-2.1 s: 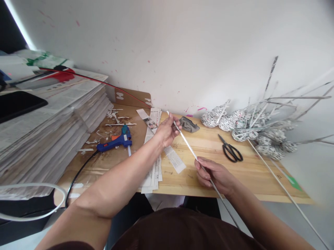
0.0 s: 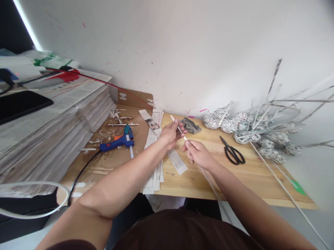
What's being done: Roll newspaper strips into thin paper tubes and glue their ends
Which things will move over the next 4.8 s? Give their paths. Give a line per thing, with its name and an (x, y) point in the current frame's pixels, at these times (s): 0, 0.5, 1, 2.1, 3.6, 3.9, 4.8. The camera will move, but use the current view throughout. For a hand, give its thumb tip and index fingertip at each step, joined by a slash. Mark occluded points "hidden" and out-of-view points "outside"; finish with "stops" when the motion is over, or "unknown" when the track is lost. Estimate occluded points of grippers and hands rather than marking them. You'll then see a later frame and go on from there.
long thin rolled newspaper tube: (203, 170) (200, 165) (190, 147) (200, 160) (198, 162) stops
crumpled grey cloth: (191, 126) (191, 126) (191, 126) (191, 126) (191, 126) (183, 125) (187, 125)
right hand: (186, 140)/(186, 149) (187, 139)/(185, 148) (190, 146)/(188, 154) (193, 149)/(191, 160) (195, 136)/(190, 139) (183, 126)/(181, 124) (189, 122)/(189, 127)

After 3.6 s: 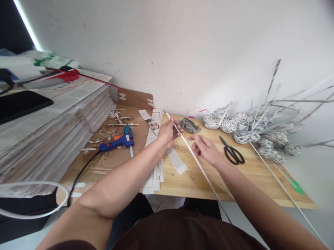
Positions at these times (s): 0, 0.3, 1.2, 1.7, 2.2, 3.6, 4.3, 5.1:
crumpled grey cloth: (190, 126) (183, 125) (187, 125) (192, 129) stops
right hand: (195, 136)/(190, 139) (183, 126)/(181, 124) (189, 122)/(189, 127) (185, 142)/(186, 143) (190, 146)/(190, 154) (195, 153)/(192, 161) (201, 156)/(198, 168) (195, 157)/(193, 165)

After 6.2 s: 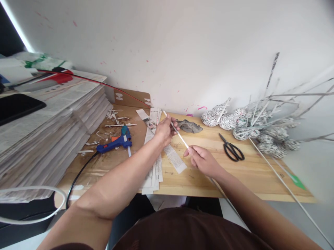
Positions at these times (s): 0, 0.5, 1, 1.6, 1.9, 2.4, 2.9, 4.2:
long thin rolled newspaper tube: (188, 149) (196, 160) (196, 157) (199, 162) (204, 169) (199, 164) (199, 166) (204, 165)
left hand: (169, 113)/(174, 120) (169, 113)/(174, 120) (170, 113)/(175, 120) (175, 115)/(179, 121) (179, 116)/(182, 122) (180, 118)/(183, 123) (181, 119)/(184, 125) (184, 120)/(186, 124)

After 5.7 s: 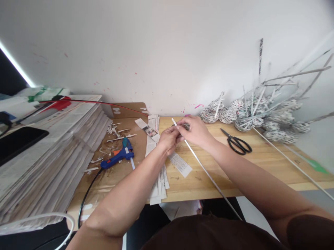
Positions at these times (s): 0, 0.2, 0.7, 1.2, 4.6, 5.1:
long thin rolled newspaper tube: (200, 163) (199, 163) (200, 163) (200, 163) (207, 159) (210, 174)
left hand: (183, 126)/(184, 126) (184, 128)/(186, 126) (183, 127)/(182, 128) (184, 128)/(181, 129) (185, 134)/(183, 135) (177, 133)/(176, 134)

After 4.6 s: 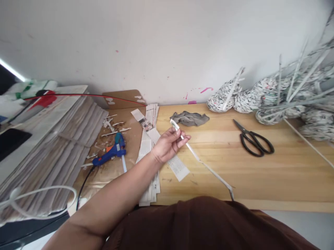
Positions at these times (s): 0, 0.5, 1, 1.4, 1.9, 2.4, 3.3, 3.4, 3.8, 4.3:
long thin rolled newspaper tube: (205, 164) (200, 194) (171, 213) (156, 222) (146, 227) outside (183, 167) (180, 163) (173, 159) (191, 149)
blue hot glue gun: (115, 149) (115, 149) (115, 149) (115, 149) (98, 155) (137, 114) (157, 95) (152, 97) (144, 98) (164, 82)
left hand: (181, 131)/(178, 132) (161, 137)/(159, 140) (121, 166)/(120, 169) (107, 188)/(108, 186) (113, 189)/(114, 186) (137, 224)/(139, 213) (141, 126)/(139, 128) (143, 127)/(141, 128) (140, 127)/(138, 129) (148, 112)/(146, 114)

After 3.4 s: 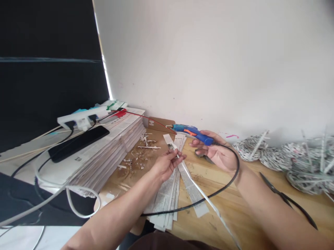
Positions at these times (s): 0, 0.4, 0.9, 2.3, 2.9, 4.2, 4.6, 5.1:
long thin rolled newspaper tube: (204, 196) (197, 189) (219, 184) (201, 184) (201, 183) (199, 180) stops
blue hot glue gun: (192, 132) (187, 131) (203, 124) (201, 138) (201, 139) (205, 144) (204, 139) (205, 142)
left hand: (177, 151)/(176, 151) (174, 150)/(173, 151) (186, 141)/(185, 143) (178, 143)/(176, 143) stops
right hand: (207, 146)/(201, 133) (201, 136)/(194, 137) (210, 139)/(207, 131) (199, 145)/(204, 152) (198, 146)/(202, 154) (200, 151)/(199, 155) (201, 145)/(205, 153) (201, 149)/(205, 157)

